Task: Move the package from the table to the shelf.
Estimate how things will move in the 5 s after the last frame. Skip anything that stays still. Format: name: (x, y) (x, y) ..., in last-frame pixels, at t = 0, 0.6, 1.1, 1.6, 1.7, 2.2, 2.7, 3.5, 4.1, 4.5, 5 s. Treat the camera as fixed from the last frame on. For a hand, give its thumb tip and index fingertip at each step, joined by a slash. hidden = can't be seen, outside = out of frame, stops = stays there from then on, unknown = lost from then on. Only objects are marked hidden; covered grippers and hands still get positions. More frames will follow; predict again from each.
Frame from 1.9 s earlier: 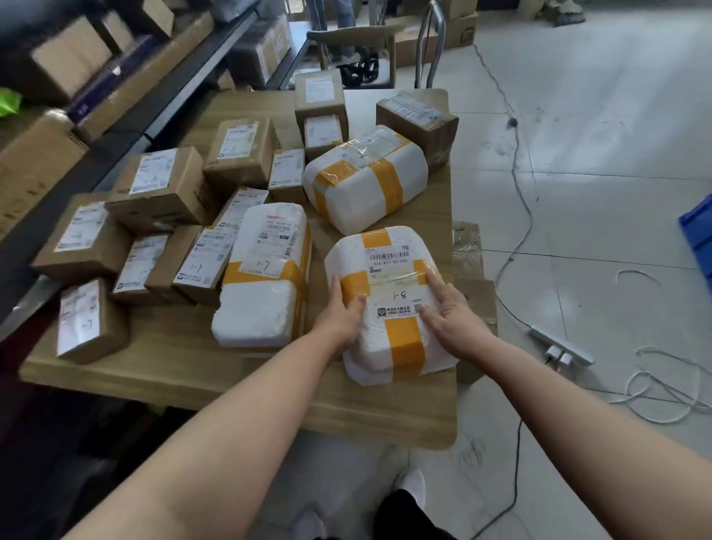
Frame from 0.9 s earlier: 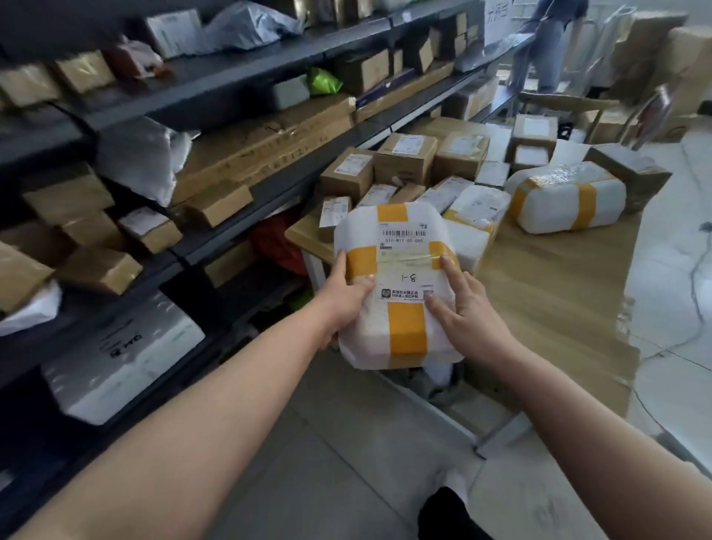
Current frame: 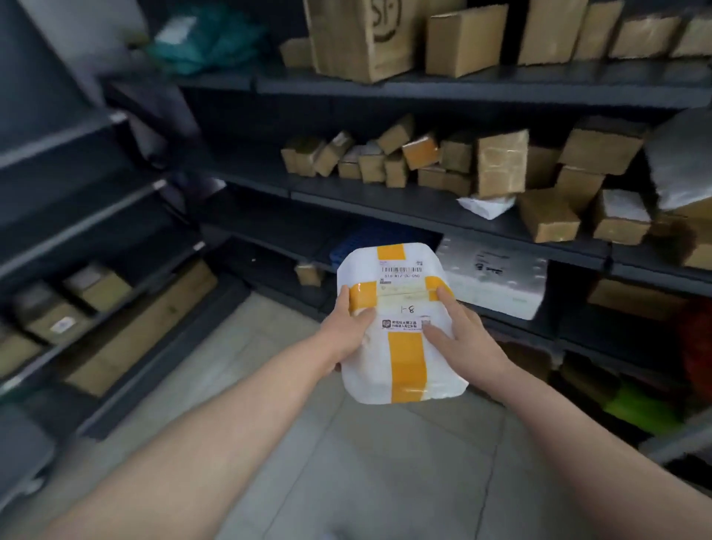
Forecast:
white foam package with orange tape cross: (398, 323) (203, 320) (158, 293) (159, 247) (157, 247) (143, 245) (142, 243) (137, 248) (133, 248) stops
left hand: (371, 304)/(347, 282) (171, 314)/(144, 310) (132, 289)/(112, 292) (137, 246)/(117, 255) (135, 247)/(117, 256) (125, 245)/(111, 254) (130, 245)/(115, 248) (145, 266)/(128, 251) (128, 264)/(116, 247) (134, 265)/(136, 262) (143, 243)/(149, 244)
right hand: (425, 318)/(441, 282) (219, 306)/(230, 272) (169, 281)/(178, 255) (167, 236)/(171, 222) (164, 235)/(168, 222) (150, 236)/(155, 225) (149, 237)/(152, 229) (159, 251)/(142, 244) (148, 247)/(133, 241) (168, 249)/(161, 251) (169, 236)/(174, 233)

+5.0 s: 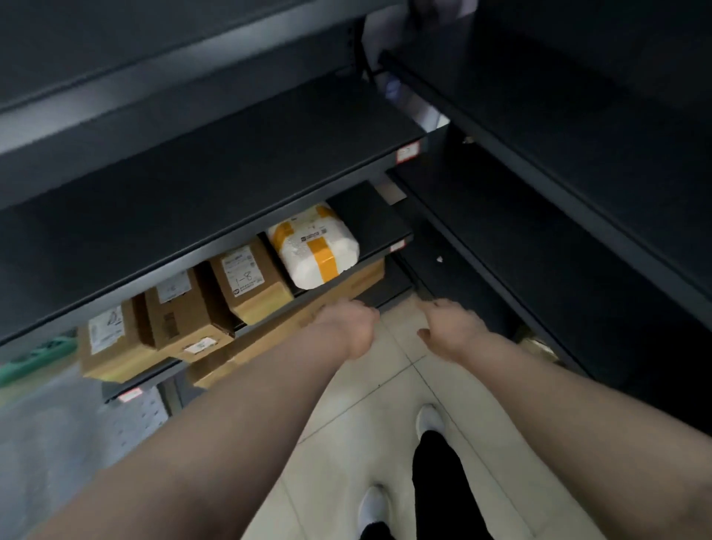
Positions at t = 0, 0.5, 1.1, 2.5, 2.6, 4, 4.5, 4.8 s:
left hand: (370, 328)/(372, 315) (595, 479)/(592, 443) unknown
right hand: (420, 326)/(421, 303) outside/(676, 517) unknown

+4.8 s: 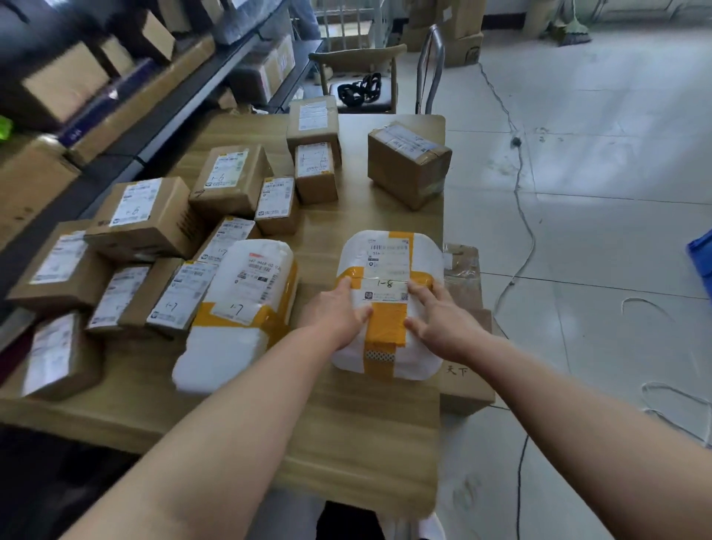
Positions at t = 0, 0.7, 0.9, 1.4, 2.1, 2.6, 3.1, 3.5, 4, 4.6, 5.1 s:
white foam package with orange and checkered tape: (387, 304) (392, 354) (401, 354) (256, 359) outside hidden hidden hidden hidden hidden hidden
left hand: (370, 302)/(348, 278) (368, 351)/(340, 317) (374, 358)/(343, 318) (221, 381)/(160, 341) outside unknown
right hand: (403, 316)/(409, 276) (410, 360)/(411, 319) (421, 354)/(421, 313) (292, 355)/(279, 298) outside unknown

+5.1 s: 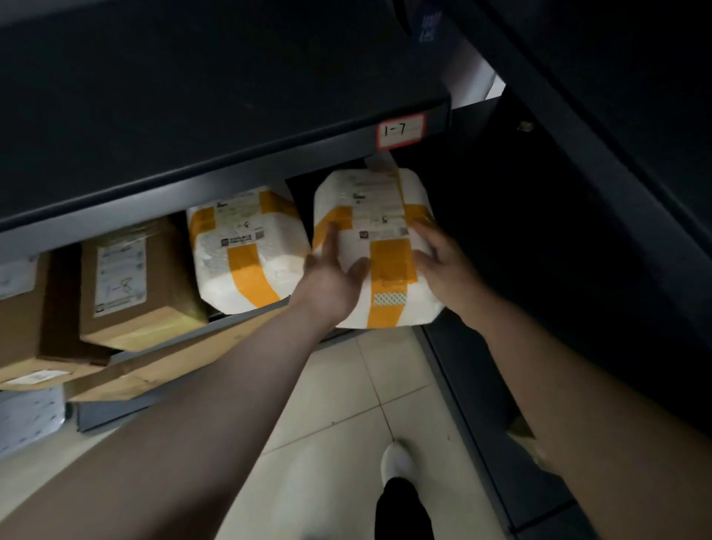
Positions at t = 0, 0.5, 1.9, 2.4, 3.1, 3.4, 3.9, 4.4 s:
white foam package with orange and checkered tape: (375, 247) (348, 223) (339, 218) stops
left hand: (363, 252)/(329, 217) (337, 268)/(344, 214) (281, 339)/(282, 280) outside unknown
right hand: (412, 249)/(409, 216) (394, 246)/(375, 208) (340, 334)/(330, 286) outside unknown

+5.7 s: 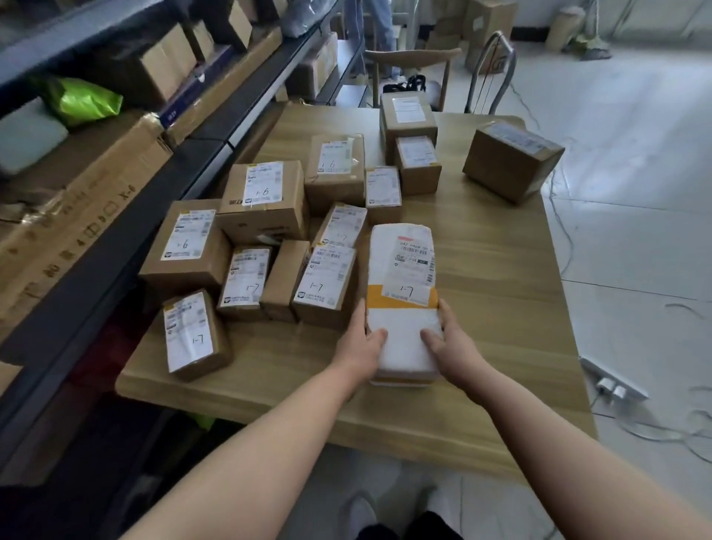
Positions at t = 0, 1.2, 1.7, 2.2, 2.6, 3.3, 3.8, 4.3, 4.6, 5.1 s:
narrow white foam package with orange tape: (402, 301) (395, 421) outside hidden hidden hidden hidden hidden hidden hidden
left hand: (383, 329)/(374, 296) (402, 498)/(360, 447) outside unknown
right hand: (424, 330)/(439, 294) (444, 454)/(433, 383) outside unknown

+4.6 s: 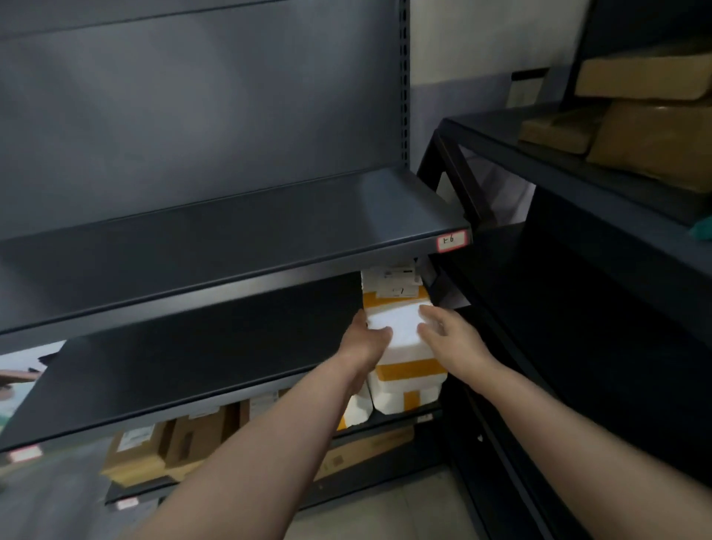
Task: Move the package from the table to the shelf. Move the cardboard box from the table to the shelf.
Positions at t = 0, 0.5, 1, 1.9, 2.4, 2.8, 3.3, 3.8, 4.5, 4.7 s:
narrow white foam package with orange tape: (399, 323) (403, 307) (396, 309) (396, 309) hidden hidden hidden hidden hidden hidden
left hand: (390, 327)/(381, 313) (387, 306)/(365, 285) (374, 335)/(378, 347) outside unknown
right hand: (419, 322)/(421, 300) (420, 299)/(416, 281) (446, 352)/(450, 332) outside unknown

